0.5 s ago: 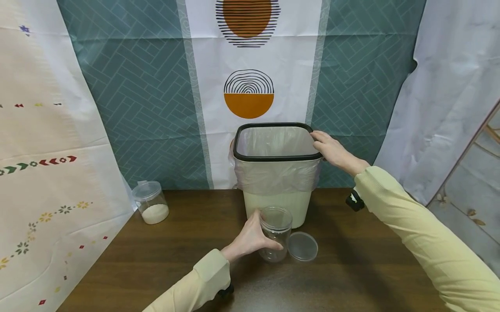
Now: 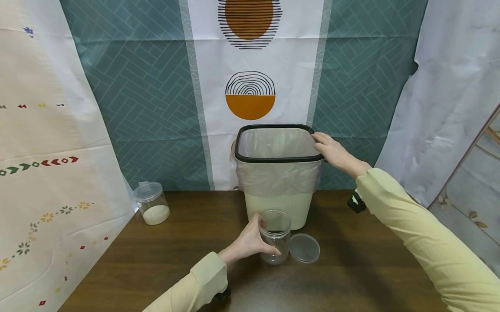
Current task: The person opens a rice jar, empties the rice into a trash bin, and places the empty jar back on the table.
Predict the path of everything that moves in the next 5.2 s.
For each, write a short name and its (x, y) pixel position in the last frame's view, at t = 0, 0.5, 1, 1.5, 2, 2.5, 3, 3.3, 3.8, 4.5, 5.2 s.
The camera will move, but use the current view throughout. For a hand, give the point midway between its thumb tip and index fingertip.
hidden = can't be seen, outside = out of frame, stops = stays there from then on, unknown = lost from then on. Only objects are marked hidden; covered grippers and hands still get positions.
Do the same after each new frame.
left hand: (271, 237) (271, 236) (256, 235) (237, 229) (208, 216) (168, 214) (156, 216) (152, 215) (148, 210) (148, 205) (146, 203)

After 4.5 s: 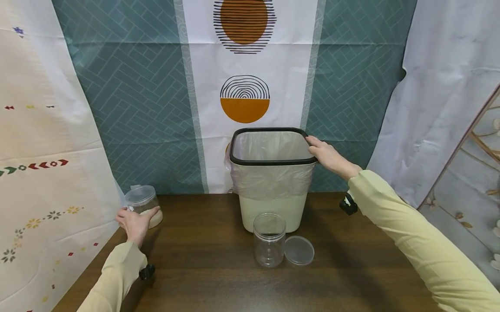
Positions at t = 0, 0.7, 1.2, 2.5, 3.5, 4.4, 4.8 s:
clear jar with rice: (145, 207) (144, 207) (145, 207) (149, 204) (164, 198) (194, 199) (205, 201)
clear round jar lid: (140, 194) (140, 195) (140, 195) (145, 190) (162, 182) (195, 180) (208, 183)
left hand: (140, 209) (138, 206) (137, 206) (143, 199) (162, 192) (193, 191) (205, 192)

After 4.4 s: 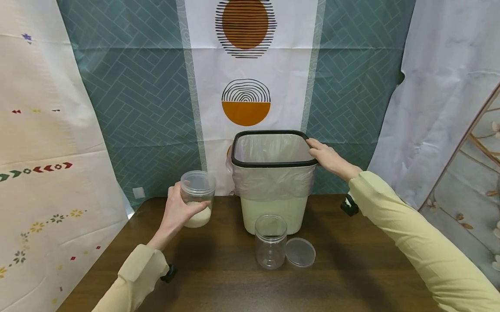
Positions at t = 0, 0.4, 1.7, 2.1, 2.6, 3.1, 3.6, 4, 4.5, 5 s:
clear jar with rice: (197, 200) (208, 202) (239, 206) (244, 206) (254, 199) (260, 192) (263, 191) stops
clear round jar lid: (198, 182) (211, 185) (248, 188) (253, 188) (265, 181) (270, 174) (273, 172) stops
left hand: (195, 193) (207, 194) (241, 199) (247, 198) (258, 191) (263, 186) (266, 184) stops
right hand: (308, 144) (308, 144) (307, 142) (313, 138) (299, 153) (283, 173) (277, 176) stops

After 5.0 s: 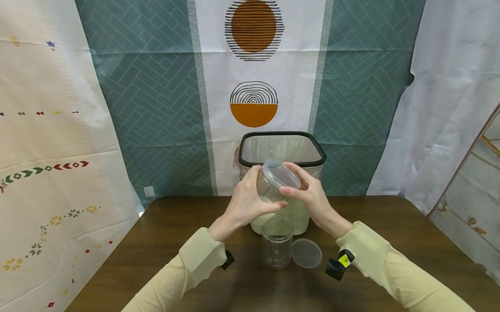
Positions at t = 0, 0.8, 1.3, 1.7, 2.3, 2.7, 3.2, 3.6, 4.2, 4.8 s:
clear jar with rice: (271, 192) (271, 202) (270, 202) (268, 199) (270, 198) (271, 200) (269, 200) (267, 198) (269, 200) (271, 202)

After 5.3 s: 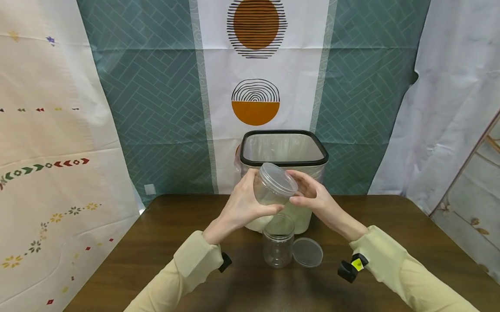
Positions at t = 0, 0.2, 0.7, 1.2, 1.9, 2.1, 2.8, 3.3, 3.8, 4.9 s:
clear round jar lid: (279, 178) (280, 178) (281, 180) (285, 181) (280, 179) (281, 180) (287, 182) (288, 184) (281, 179) (285, 181)
left hand: (271, 190) (271, 190) (272, 192) (276, 195) (271, 192) (272, 192) (276, 198) (276, 200) (271, 194) (273, 196)

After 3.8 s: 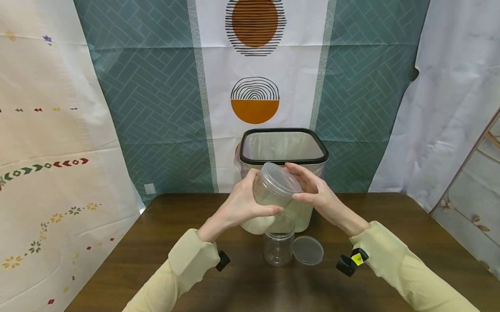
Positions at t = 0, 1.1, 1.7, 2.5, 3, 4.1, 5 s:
clear jar with rice: (266, 199) (269, 201) (265, 203) (249, 197) (243, 193) (229, 174) (223, 166)
clear round jar lid: (281, 178) (285, 180) (294, 179) (322, 194) (333, 203) (337, 230) (338, 242)
left hand: (271, 193) (272, 195) (270, 198) (251, 190) (246, 187) (230, 168) (223, 159)
right hand: (287, 179) (280, 179) (290, 178) (318, 193) (329, 203) (335, 230) (335, 243)

